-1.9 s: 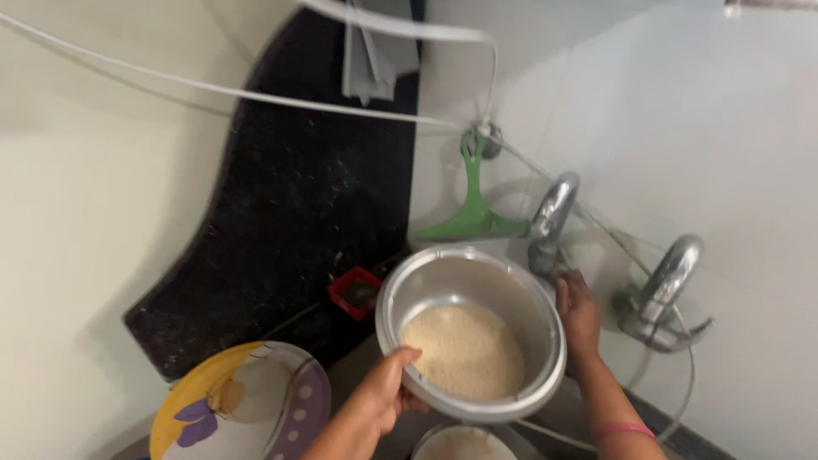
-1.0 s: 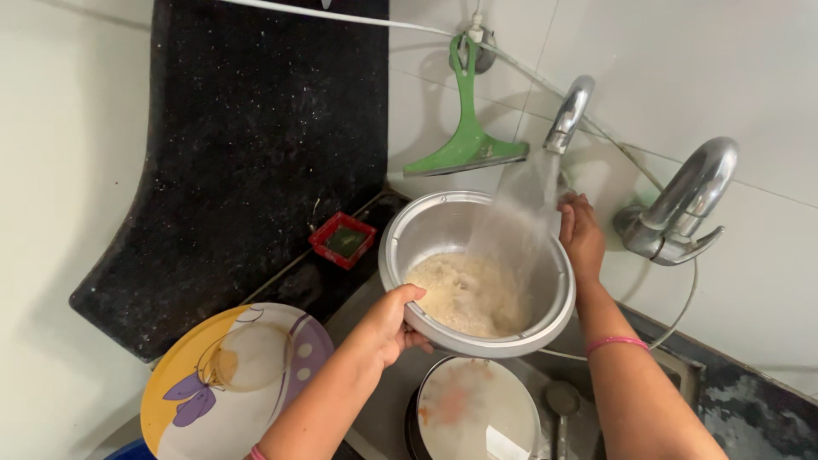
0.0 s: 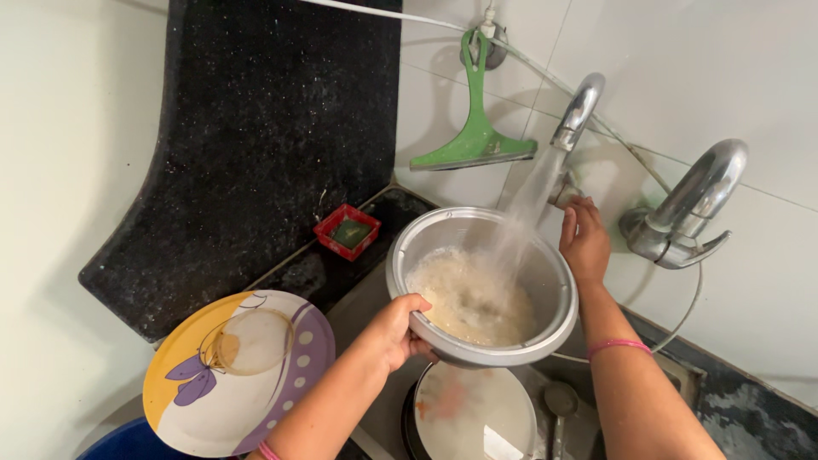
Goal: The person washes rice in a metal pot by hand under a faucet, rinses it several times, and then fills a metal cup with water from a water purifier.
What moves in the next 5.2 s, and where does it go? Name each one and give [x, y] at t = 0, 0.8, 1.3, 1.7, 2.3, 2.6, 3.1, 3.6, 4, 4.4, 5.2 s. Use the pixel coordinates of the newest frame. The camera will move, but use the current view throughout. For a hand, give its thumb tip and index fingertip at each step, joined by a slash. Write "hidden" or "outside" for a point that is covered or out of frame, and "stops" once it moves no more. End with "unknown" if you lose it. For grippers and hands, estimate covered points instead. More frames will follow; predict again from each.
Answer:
metal pot with rice: [482, 285] [478, 296] [460, 318] [459, 323] [479, 346] [468, 411] [466, 422] stops
chrome faucet lever handle: [567, 194] [559, 188] [560, 192] [566, 195] [601, 180] stops
left hand: [424, 301]/[435, 310] [424, 311]/[429, 324] [411, 333]/[416, 343] [409, 336]/[414, 349] [412, 364]/[421, 373] [391, 431]/[404, 437] [389, 409]/[361, 398] [401, 337]/[388, 345] [401, 338]/[390, 346] [400, 336]/[391, 347] [394, 332]/[383, 347]
right hand: [571, 209]/[569, 203] [577, 217]/[583, 196] [578, 211]/[581, 204] [600, 178]/[589, 185] [539, 315]/[552, 332] [529, 385]/[541, 385] [534, 404]/[542, 400] [519, 392]/[549, 370] [467, 420]/[468, 401] outside/[407, 431] [458, 406]/[437, 375]

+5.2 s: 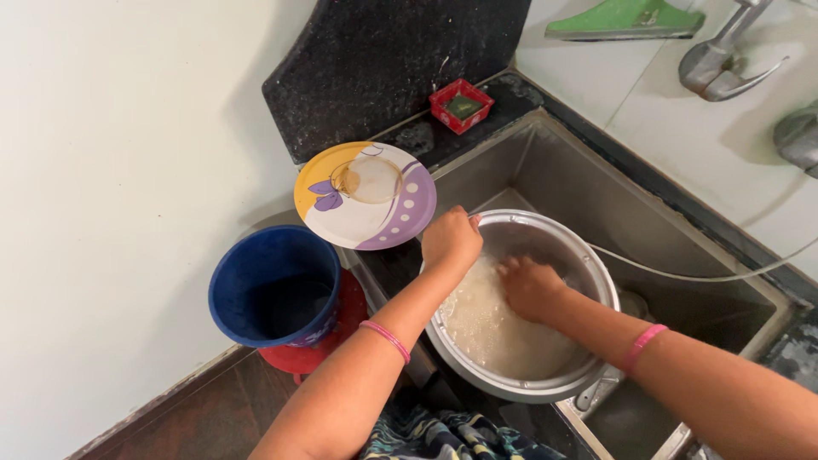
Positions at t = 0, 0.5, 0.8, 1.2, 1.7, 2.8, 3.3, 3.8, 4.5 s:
right hand: [510, 296]/[499, 269] [453, 326]/[458, 315] [471, 276]/[479, 282] [504, 295]/[518, 277] [458, 332]/[454, 307] [476, 350]/[477, 346] [481, 273]/[495, 281] [489, 324]/[486, 309] [459, 317]/[465, 314]

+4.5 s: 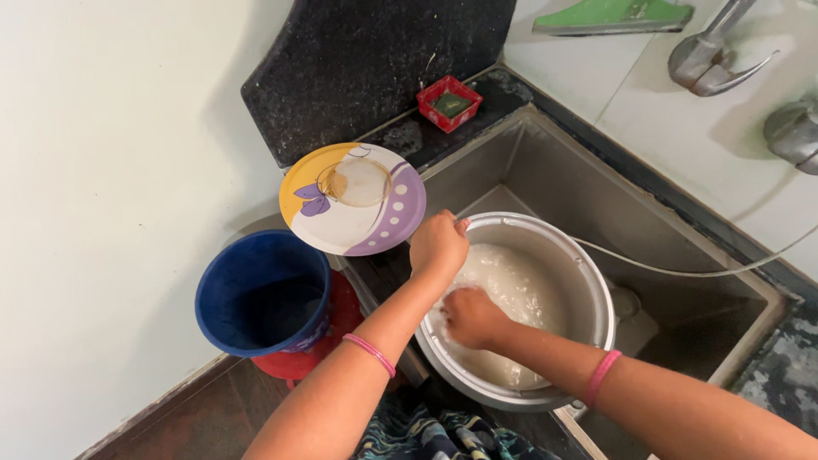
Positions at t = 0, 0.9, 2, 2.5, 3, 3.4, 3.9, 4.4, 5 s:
right hand: [449, 318]/[455, 314] [440, 323]/[435, 303] [446, 335]/[447, 310] [446, 324]/[451, 315] [505, 307]/[504, 297] [443, 326]/[443, 315] [506, 276]/[509, 256] [463, 316]/[465, 304] [443, 322]/[457, 319]

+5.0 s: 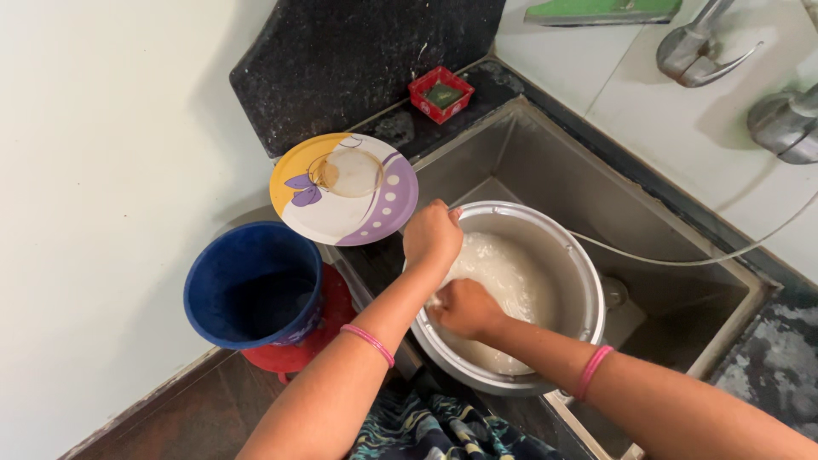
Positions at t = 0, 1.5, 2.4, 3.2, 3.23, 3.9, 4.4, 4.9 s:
right hand: [436, 310]/[449, 307] [491, 274]/[508, 250] [439, 319]/[447, 313] [481, 344]/[481, 325] [471, 343]/[471, 326] [492, 260]/[501, 236] [458, 318]/[451, 299] [440, 306]/[450, 300]

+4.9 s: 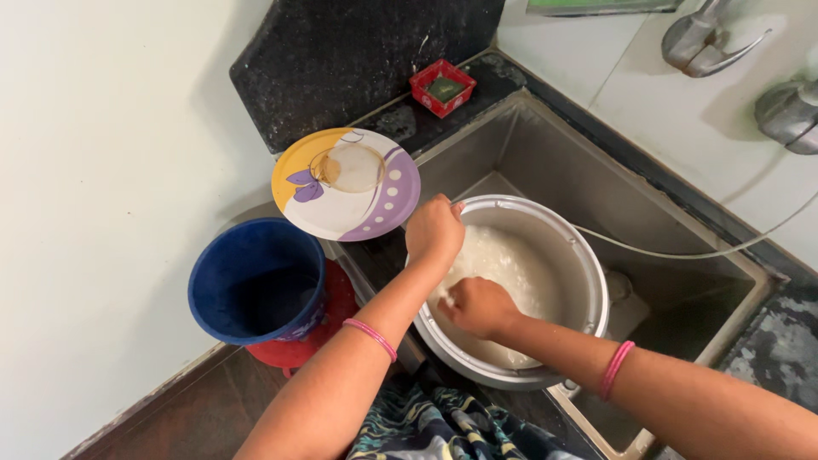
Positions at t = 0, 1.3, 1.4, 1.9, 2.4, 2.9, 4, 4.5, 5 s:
right hand: [442, 304]/[453, 297] [451, 262]/[456, 272] [472, 257]/[480, 263] [491, 291]/[487, 271] [446, 314]/[432, 297] [457, 313]/[455, 302] [463, 264]/[469, 275] [461, 292]/[460, 250] [478, 326]/[483, 307]

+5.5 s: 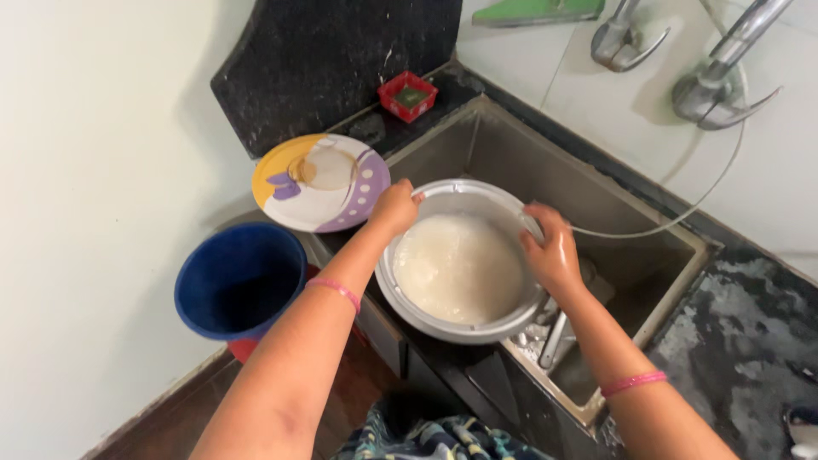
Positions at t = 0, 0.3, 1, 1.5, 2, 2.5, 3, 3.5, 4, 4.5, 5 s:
metal pot with rice: [463, 261] [471, 273] [506, 271] [530, 261] [546, 259] [556, 257] [558, 255] [547, 262] [555, 248] [564, 240] [571, 238]
left hand: [423, 194]/[409, 195] [414, 219]/[399, 216] [480, 194]/[474, 196] [527, 176]/[517, 182] [560, 170]/[551, 179] [582, 170]/[575, 176] [581, 172]/[574, 176] [534, 196]/[534, 190] [566, 179]/[561, 175] [598, 164]/[589, 162] [620, 160]/[605, 157]
right hand: [526, 234]/[524, 218] [545, 240]/[541, 224] [609, 272]/[598, 257] [623, 280]/[618, 268] [636, 281]/[621, 274] [631, 287]/[622, 275] [649, 295]/[649, 277] [601, 241]/[583, 227] [629, 285]/[618, 276] [633, 281]/[629, 268] [635, 280]/[632, 272]

